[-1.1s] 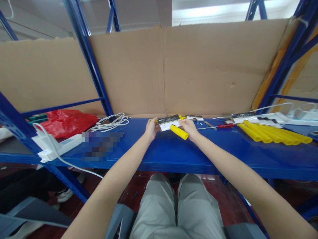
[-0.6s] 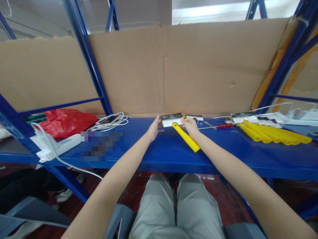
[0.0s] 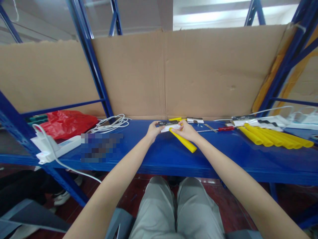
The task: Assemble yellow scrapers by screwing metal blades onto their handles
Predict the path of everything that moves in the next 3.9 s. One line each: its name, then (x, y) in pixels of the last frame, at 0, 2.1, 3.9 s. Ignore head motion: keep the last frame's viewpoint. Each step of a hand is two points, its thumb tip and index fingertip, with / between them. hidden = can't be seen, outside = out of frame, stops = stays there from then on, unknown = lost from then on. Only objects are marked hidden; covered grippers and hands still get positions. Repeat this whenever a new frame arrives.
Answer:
yellow scraper with card sleeve: (178, 135) (262, 132) hidden
red-handled screwdriver: (219, 129) (219, 129) (210, 136)
left hand: (165, 127)/(162, 122) (159, 123)/(159, 120) (160, 127)/(163, 126)
right hand: (173, 130)/(177, 125) (249, 108)/(248, 104) (216, 135)/(212, 135)

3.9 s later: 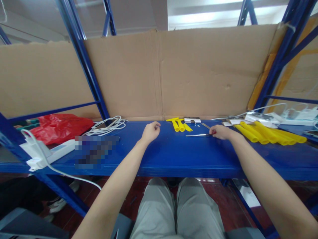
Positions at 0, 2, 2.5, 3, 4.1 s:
right hand: (214, 134)/(209, 135) (207, 129)/(211, 128) unknown

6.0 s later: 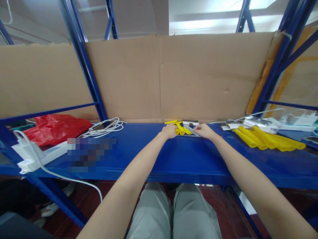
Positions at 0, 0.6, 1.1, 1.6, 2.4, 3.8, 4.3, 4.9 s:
metal scraper blade: (193, 131) (192, 129) (190, 129) (188, 128) (174, 129) (177, 128) (177, 130) (180, 135)
yellow scraper handle: (174, 127) (167, 127) (160, 129) (156, 136) (155, 136) (159, 134) (160, 134) (162, 136)
left hand: (175, 132)/(178, 130) (166, 132)/(168, 133) (156, 132)/(159, 128) (155, 135)/(158, 130) (166, 133)/(171, 127) (169, 133)/(176, 128) (169, 134)/(177, 130) (171, 138)/(179, 135)
right hand: (193, 131)/(194, 134) (194, 131)/(195, 133) (194, 130)/(194, 133) (194, 130)/(193, 133) (177, 132)/(178, 132) (177, 132)/(180, 133) (177, 135)/(180, 135) (180, 132)/(182, 134)

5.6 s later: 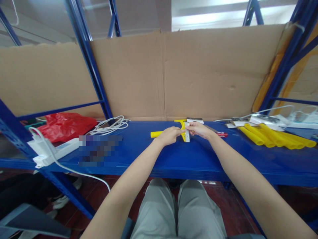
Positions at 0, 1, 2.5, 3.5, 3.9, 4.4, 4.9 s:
yellow clamp plate: (191, 129) (191, 129) (191, 129) (191, 129) (191, 129) (192, 127) (196, 119)
right hand: (183, 128)/(188, 129) (183, 124)/(187, 126) (182, 127)/(186, 130) (194, 128)/(194, 130) (194, 130)/(194, 130) (195, 130)/(196, 127) (198, 114)/(198, 115)

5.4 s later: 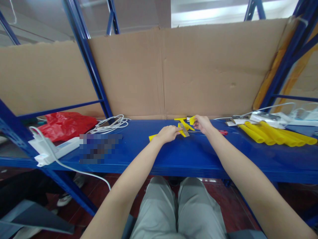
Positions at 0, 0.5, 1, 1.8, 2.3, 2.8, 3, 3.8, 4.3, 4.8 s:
metal scraper blade: (185, 131) (186, 132) hidden hidden hidden hidden hidden hidden (187, 133) (189, 136)
yellow clamp plate: (192, 120) (187, 122) (184, 130) (184, 130) (184, 131) (183, 130) (183, 129) (182, 127) (183, 129) (185, 134)
left hand: (179, 132)/(182, 129) (179, 133)/(181, 127) (180, 133)/(181, 122) (179, 133)/(181, 123) (180, 134)/(181, 124) (179, 132)/(180, 130) (179, 131)/(179, 130) (178, 130)/(182, 124) (179, 132)/(183, 127) (181, 136)/(186, 131)
right hand: (193, 118)/(192, 117) (188, 121)/(189, 121) (182, 125)/(186, 126) (183, 125)/(186, 127) (182, 125)/(186, 128) (184, 123)/(188, 125) (183, 127)/(186, 128) (182, 127)/(184, 128) (183, 129)/(186, 131) (207, 127)/(203, 125)

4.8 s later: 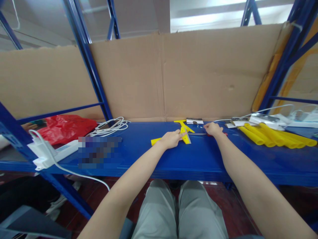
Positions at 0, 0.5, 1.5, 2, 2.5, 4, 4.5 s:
right hand: (206, 128)/(202, 127) (201, 129)/(196, 127) (200, 128)/(198, 129) (195, 127)/(194, 129) (187, 129)/(186, 131) (187, 129)/(185, 130) (187, 130)/(184, 123)

